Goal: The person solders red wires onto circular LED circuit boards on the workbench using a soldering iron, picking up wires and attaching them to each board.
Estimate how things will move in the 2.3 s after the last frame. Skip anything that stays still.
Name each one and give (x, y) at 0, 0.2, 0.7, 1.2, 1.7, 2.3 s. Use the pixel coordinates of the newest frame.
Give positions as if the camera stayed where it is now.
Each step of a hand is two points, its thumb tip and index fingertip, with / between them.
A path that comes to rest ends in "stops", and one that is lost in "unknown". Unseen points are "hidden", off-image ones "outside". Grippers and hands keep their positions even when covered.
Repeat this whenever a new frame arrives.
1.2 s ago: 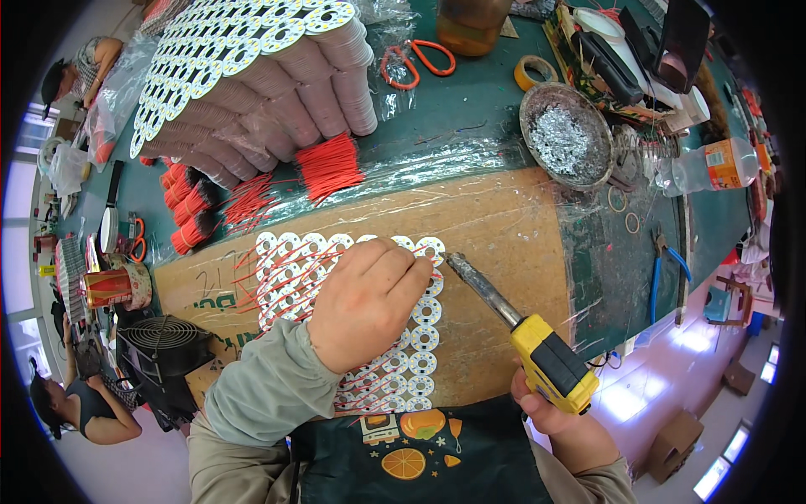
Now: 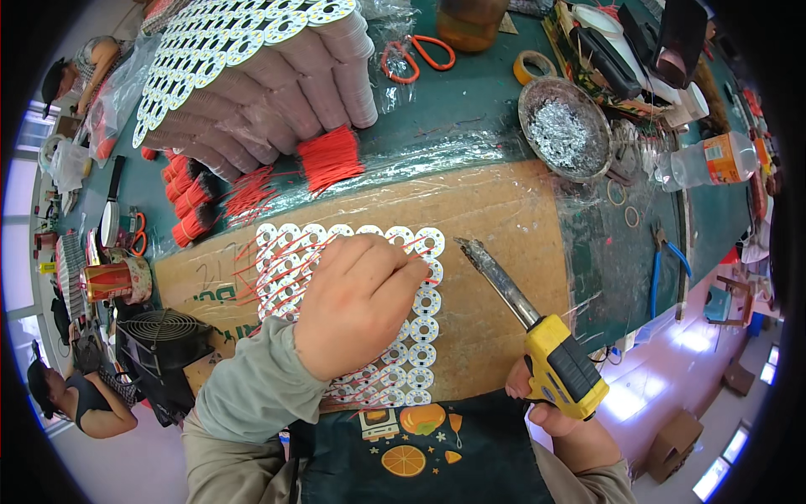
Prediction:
yellow soldering iron: (548, 340) (531, 352) (523, 347) (523, 346) (533, 356) (525, 358)
small bunch of red wires: (424, 266) (422, 287) (423, 285) (421, 283) (432, 297) (434, 298)
left hand: (400, 286)/(423, 268) (400, 298)/(414, 282) (402, 298)/(415, 277) (403, 289)/(416, 276) (407, 299)/(424, 287) (409, 298)/(426, 284)
right hand: (523, 414)/(524, 369) (509, 420)/(509, 371) (501, 410)/(509, 369) (503, 407)/(509, 376) (510, 414)/(517, 378) (505, 416)/(516, 377)

